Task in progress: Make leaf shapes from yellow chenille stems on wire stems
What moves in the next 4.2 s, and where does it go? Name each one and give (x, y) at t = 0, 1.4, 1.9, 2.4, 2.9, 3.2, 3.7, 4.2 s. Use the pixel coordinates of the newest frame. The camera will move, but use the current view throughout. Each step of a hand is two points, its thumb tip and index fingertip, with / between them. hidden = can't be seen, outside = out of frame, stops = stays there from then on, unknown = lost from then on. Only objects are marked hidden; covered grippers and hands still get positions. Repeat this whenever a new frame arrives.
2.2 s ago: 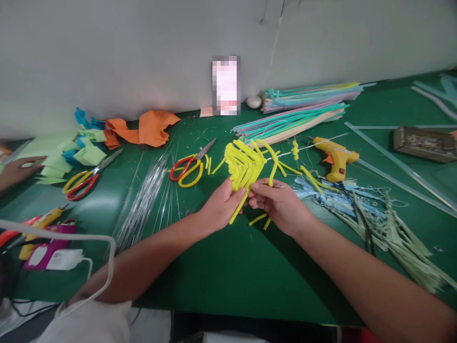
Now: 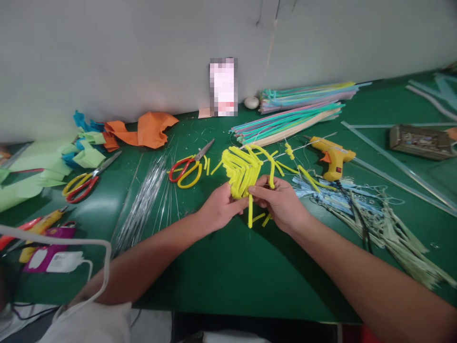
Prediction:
yellow chenille leaf on wire stem: (242, 171) (240, 171) (233, 171) (229, 170) (231, 170) (229, 171) (234, 170) (232, 179)
left hand: (255, 200)/(248, 201) (256, 199)/(248, 194) (242, 181)/(238, 178) (241, 181)/(237, 176) (244, 183)/(242, 184) (245, 185)/(240, 191) (208, 160)/(206, 164) (228, 169)/(226, 168)
right hand: (247, 189)/(258, 193) (246, 188)/(253, 193) (246, 187)/(249, 189) (244, 188)/(248, 191) (249, 182)/(251, 186) (247, 185)/(250, 187) (252, 182)/(256, 184) (246, 188)/(250, 192)

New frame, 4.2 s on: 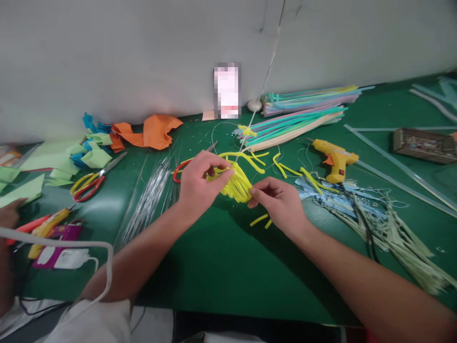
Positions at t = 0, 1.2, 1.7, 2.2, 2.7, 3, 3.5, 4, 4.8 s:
yellow chenille leaf on wire stem: (235, 180) (250, 162) (264, 154) (259, 154) (259, 155) (257, 155) (251, 163) (250, 165) (249, 170)
scissors with red and yellow handles: (191, 165) (194, 160) (223, 168) (231, 182) (229, 184) (230, 185) (227, 184) (229, 185) (228, 192)
left hand: (231, 170)/(230, 169) (193, 170)/(186, 160) (219, 180)/(213, 155) (228, 190)/(224, 170) (228, 193)/(222, 180) (229, 192)/(224, 175) (228, 194)/(222, 179) (224, 191)/(221, 180) (223, 196)/(219, 191)
right hand: (249, 189)/(253, 193) (265, 173)/(266, 176) (278, 166)/(281, 171) (273, 170)/(276, 173) (271, 172)/(274, 175) (272, 170)/(274, 173) (267, 175)/(270, 178) (265, 174)/(269, 178) (264, 178)/(268, 182)

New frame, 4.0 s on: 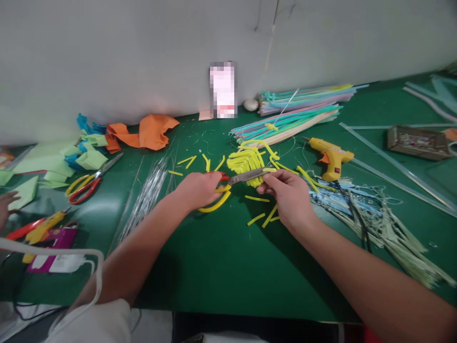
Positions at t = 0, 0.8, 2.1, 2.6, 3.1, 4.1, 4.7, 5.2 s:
yellow chenille leaf on wire stem: (247, 165) (246, 169) (240, 166) (237, 165) (236, 171) stops
scissors with red and yellow handles: (226, 185) (225, 192) (191, 167) stops
left hand: (222, 191)/(218, 180) (220, 196)/(217, 191) (252, 194)/(250, 192) (248, 191)/(248, 191) (231, 170)/(232, 172) (234, 172)/(233, 172) (235, 174)/(233, 173) (240, 179)/(240, 177)
right hand: (262, 174)/(265, 177) (260, 178)/(265, 182) (258, 180)/(260, 181) (251, 182)/(251, 183) (249, 185)/(256, 189) (253, 179)/(254, 186) (256, 177)/(258, 182) (263, 172)/(258, 175)

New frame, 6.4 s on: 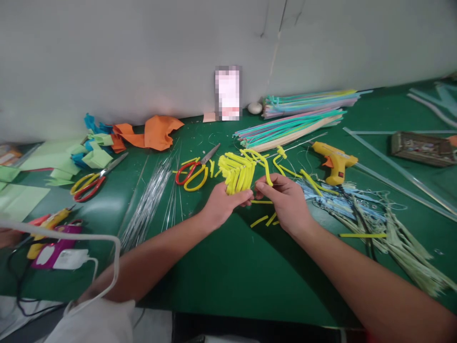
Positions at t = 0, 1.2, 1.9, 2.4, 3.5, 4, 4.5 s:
yellow chenille leaf on wire stem: (238, 172) (233, 176) (237, 192) (241, 190) (254, 234) (250, 223) (250, 224)
left hand: (255, 192)/(252, 195) (219, 163)/(219, 155) (229, 166)/(227, 167) (228, 167)/(224, 165) (246, 188)/(247, 193) (237, 179)/(237, 184) (240, 182)/(242, 183)
right hand: (256, 184)/(258, 186) (279, 169)/(268, 171) (278, 168)/(271, 165) (268, 174)/(268, 176) (247, 195)/(246, 204) (248, 195)/(250, 200) (249, 192)/(251, 197)

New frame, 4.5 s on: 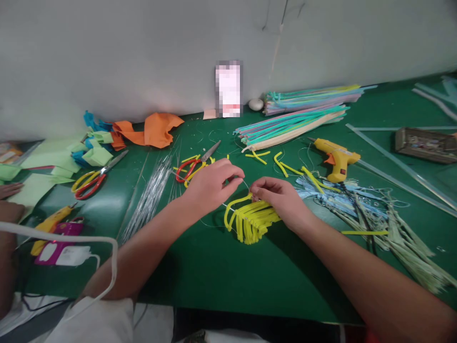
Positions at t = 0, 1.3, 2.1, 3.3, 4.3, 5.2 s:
yellow chenille leaf on wire stem: (251, 221) (250, 217) (249, 217) (249, 216) (250, 215) (256, 199)
left hand: (240, 180)/(242, 180) (234, 175)/(237, 178) (234, 174)/(235, 178) (234, 174)/(237, 178) (235, 172)/(239, 173) (245, 179)/(242, 182)
right hand: (249, 190)/(251, 194) (249, 191)/(249, 191) (247, 191)/(248, 193) (247, 194)/(249, 194) (247, 192)/(250, 194) (269, 171)/(266, 176)

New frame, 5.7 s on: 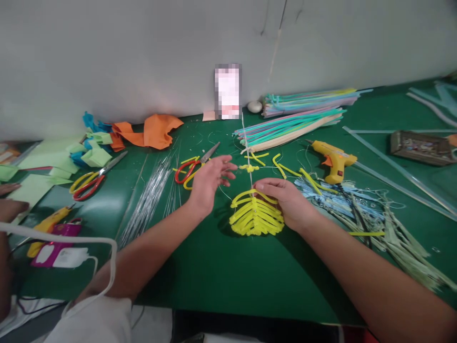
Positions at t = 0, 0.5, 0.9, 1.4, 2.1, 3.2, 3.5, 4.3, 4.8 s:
yellow chenille leaf on wire stem: (256, 215) (256, 221) (254, 217) (255, 218) (246, 234) (246, 212) (247, 210) stops
left hand: (221, 159)/(231, 158) (243, 173)/(241, 176) (237, 169)/(236, 172) (237, 167)/(236, 173) (244, 179)/(245, 176) (245, 191)/(240, 192) (243, 183)/(244, 186) (243, 186)/(239, 186) (248, 184)/(243, 186)
right hand: (253, 185)/(254, 187) (253, 186)/(248, 190) (259, 180)/(246, 185) (258, 181)/(244, 192) (266, 172)/(251, 175) (284, 160)/(282, 167) (286, 159)/(285, 166) stops

